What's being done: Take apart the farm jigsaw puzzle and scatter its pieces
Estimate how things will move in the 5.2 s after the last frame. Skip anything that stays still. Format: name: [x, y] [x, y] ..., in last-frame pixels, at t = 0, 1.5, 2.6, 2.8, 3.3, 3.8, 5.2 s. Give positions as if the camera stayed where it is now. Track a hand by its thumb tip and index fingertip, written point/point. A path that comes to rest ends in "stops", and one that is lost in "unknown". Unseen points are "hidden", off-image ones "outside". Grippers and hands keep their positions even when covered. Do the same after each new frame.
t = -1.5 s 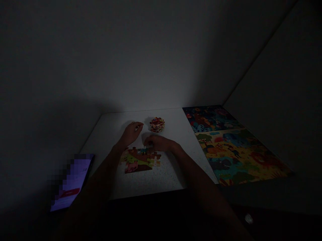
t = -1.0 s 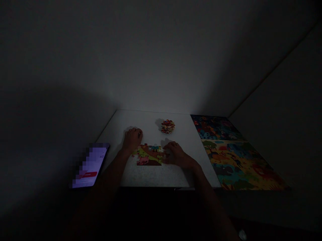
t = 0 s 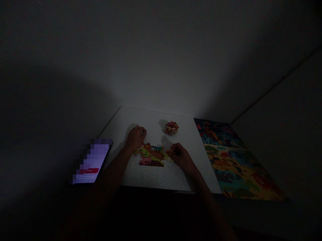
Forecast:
pale yellow puzzle piece: [167, 155] [171, 125] [171, 124] [171, 124] [171, 124] hidden hidden
red patterned puzzle piece: hidden [139, 132] [144, 130] [150, 129] [158, 123] [175, 121] [173, 124]
yellow-green puzzle piece: hidden [144, 140] [145, 139] [147, 139] [149, 139] [153, 137] [153, 135]
left hand: [145, 131]/[145, 133] [134, 119]/[135, 129] [146, 125]/[143, 124] [152, 126]/[148, 123] [160, 123]/[160, 121] [178, 121]/[177, 119] [153, 127]/[152, 128]
right hand: [169, 153]/[172, 151] [176, 121]/[177, 124] [149, 140]/[151, 136] [146, 138]/[150, 138] [150, 136]/[152, 139] [152, 134]/[153, 138] [155, 133]/[158, 137]

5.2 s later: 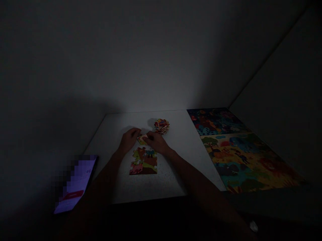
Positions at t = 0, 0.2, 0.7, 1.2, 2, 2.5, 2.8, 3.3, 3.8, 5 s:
yellow-green puzzle piece: [142, 139] [143, 138] [159, 123] stops
orange and green puzzle piece: [139, 153] [139, 153] [139, 153] [139, 153] [139, 153] [140, 154] [140, 154] [137, 150] [136, 145] [150, 121]
left hand: [139, 131]/[141, 132] [140, 131]/[142, 132] [142, 134]/[143, 137] [142, 134]/[143, 137] [143, 135]/[143, 137] [143, 157]/[145, 147] [141, 161]/[145, 149] [140, 154]/[140, 146] [140, 143]/[138, 139] [149, 120]/[145, 122]
right hand: [143, 138]/[146, 141] [144, 137]/[148, 140] [160, 119]/[160, 121] [159, 117]/[158, 119] [164, 116]/[162, 117] [153, 139]/[152, 140] [153, 147]/[150, 148] stops

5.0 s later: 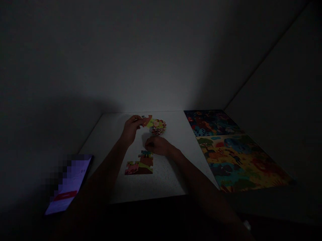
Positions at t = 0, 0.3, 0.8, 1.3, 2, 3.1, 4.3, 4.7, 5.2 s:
orange and green puzzle piece: [147, 121] [156, 121] [158, 123] [158, 124] [158, 124] hidden hidden hidden hidden
blue and brown puzzle piece: [146, 156] [146, 156] [146, 156] [147, 154] [147, 153] [151, 134] [159, 123] stops
left hand: [146, 120]/[142, 122] [153, 118]/[150, 120] [155, 121]/[153, 125] [142, 130]/[141, 132] [144, 132]/[144, 134] [144, 132]/[144, 134] [144, 132]/[145, 135] [145, 133]/[145, 136] [137, 151]/[138, 151]
right hand: [147, 148]/[145, 149] [147, 148]/[145, 149] [147, 149]/[145, 150] [146, 155]/[147, 149] [151, 158]/[151, 151] [151, 135]/[157, 131] [159, 124]/[164, 124] [160, 125]/[162, 124] [147, 145]/[147, 146]

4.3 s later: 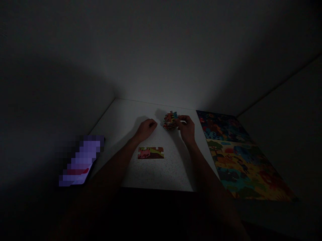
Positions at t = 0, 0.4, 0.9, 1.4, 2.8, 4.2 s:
pink pig puzzle piece: [144, 153] [144, 153] [144, 153] [144, 152] [169, 118] [172, 117]
brown puzzle piece with green stripe: [157, 153] [157, 153] [157, 153] [159, 152] [163, 146] [165, 145]
left hand: [156, 124]/[156, 127] [156, 125]/[156, 128] [148, 141]/[148, 141] [146, 157]/[147, 149] [168, 118]/[167, 115] [173, 116]/[172, 115]
right hand: [176, 119]/[179, 119] [176, 120]/[177, 120] [159, 137]/[159, 138] [158, 158]/[156, 150] [158, 151]/[159, 143] [159, 150]/[160, 144]

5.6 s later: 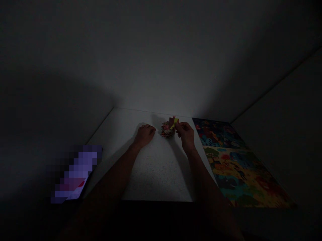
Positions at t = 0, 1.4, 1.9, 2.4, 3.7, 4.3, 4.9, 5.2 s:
pile of farm puzzle pieces: [168, 130] [168, 128] [163, 129] [160, 129] [161, 132] [160, 132] [158, 133] [161, 137]
brown puzzle piece with green stripe: [174, 123] [169, 125] [163, 126] [159, 126] hidden hidden hidden hidden
left hand: [153, 130]/[156, 130] [152, 127]/[155, 125] [166, 131]/[162, 120] [163, 132]/[160, 122] [158, 134]/[157, 126] [168, 143]/[168, 134] [177, 157]/[176, 146] unknown
right hand: [176, 123]/[179, 126] [161, 134]/[173, 119] [158, 137]/[167, 120] [154, 140]/[164, 122] [172, 130]/[171, 124] [169, 131]/[167, 125] [160, 133]/[157, 128] [148, 142]/[148, 133]

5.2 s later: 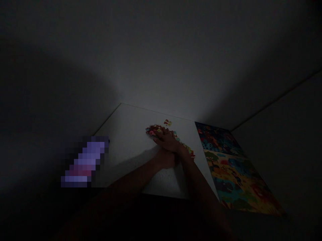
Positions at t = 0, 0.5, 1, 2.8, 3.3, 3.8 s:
pile of farm puzzle pieces: [165, 137] [163, 139] [167, 139] [161, 135] [158, 132] [160, 135]
right hand: [153, 139]/[154, 131] [163, 145]/[165, 135] [171, 152]/[182, 142] [135, 136]/[147, 127] [167, 131]/[171, 125] [166, 138]/[175, 131]

